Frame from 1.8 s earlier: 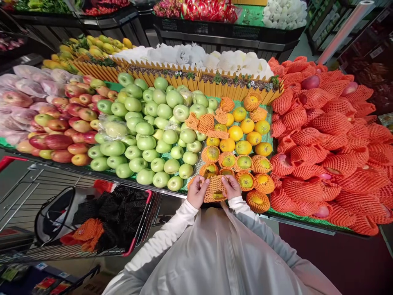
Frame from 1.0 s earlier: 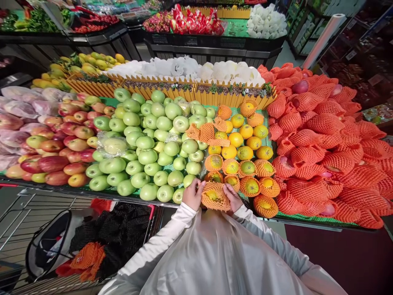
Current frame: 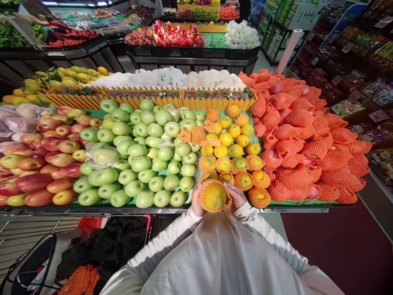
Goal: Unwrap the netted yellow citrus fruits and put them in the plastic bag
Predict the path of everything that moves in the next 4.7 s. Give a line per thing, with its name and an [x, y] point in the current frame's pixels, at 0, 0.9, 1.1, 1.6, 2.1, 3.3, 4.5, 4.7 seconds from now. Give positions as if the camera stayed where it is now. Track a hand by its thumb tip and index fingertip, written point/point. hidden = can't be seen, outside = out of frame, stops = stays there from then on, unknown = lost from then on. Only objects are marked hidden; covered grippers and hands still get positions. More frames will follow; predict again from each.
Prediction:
yellow citrus in orange foam net: [214, 196] [211, 189] [213, 189] [216, 180] [220, 175] [246, 197] [242, 197] [241, 197]
right hand: [225, 185]/[223, 185] [227, 181]/[227, 184] [227, 178]/[227, 183] [222, 183]/[220, 165] unknown

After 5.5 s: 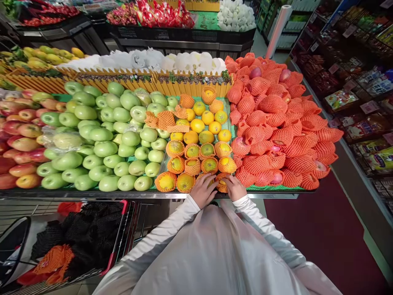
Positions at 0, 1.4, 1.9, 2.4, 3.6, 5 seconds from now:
yellow citrus in orange foam net: [223, 183] [235, 193] [229, 194] [233, 204] [213, 179] [213, 179]
greenish-yellow citrus: [206, 138] [206, 138] [206, 138] [206, 138] [212, 139] [184, 172]
orange foam net sleeve: [179, 129] [179, 129] [179, 129] [179, 129] [179, 129] [165, 134]
left hand: [215, 190]/[217, 181] [226, 193]/[224, 193] [221, 194]/[218, 184] [235, 219]/[227, 187] [175, 190]/[176, 177] [157, 139]/[151, 135]
right hand: [227, 184]/[221, 179] [233, 203]/[240, 183] [233, 205]/[236, 185] [235, 204]/[235, 186] [201, 142]/[207, 135] [172, 181]/[183, 161]

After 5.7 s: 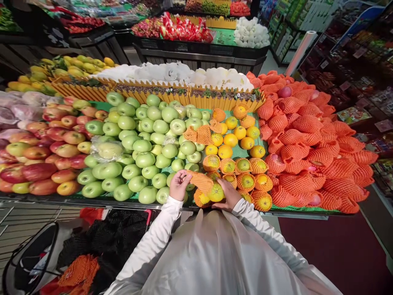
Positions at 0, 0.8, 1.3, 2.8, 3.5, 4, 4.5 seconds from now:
greenish-yellow citrus: [216, 193] [217, 191] [215, 191] [220, 188] [219, 191] [224, 195] [225, 198]
orange foam net sleeve: [201, 182] [223, 216] [218, 214] [221, 199] [218, 203] [212, 197] [215, 198]
left hand: [192, 175]/[188, 174] [216, 191]/[217, 191] [212, 213]/[212, 218] [209, 177]/[219, 177] [206, 181]/[214, 179] [210, 187]/[215, 183] unknown
right hand: [213, 206]/[216, 178] [238, 214]/[231, 209] [232, 205]/[225, 202] [234, 182]/[230, 179] [231, 203]/[225, 200] [237, 187]/[233, 180] [239, 194]/[235, 190]

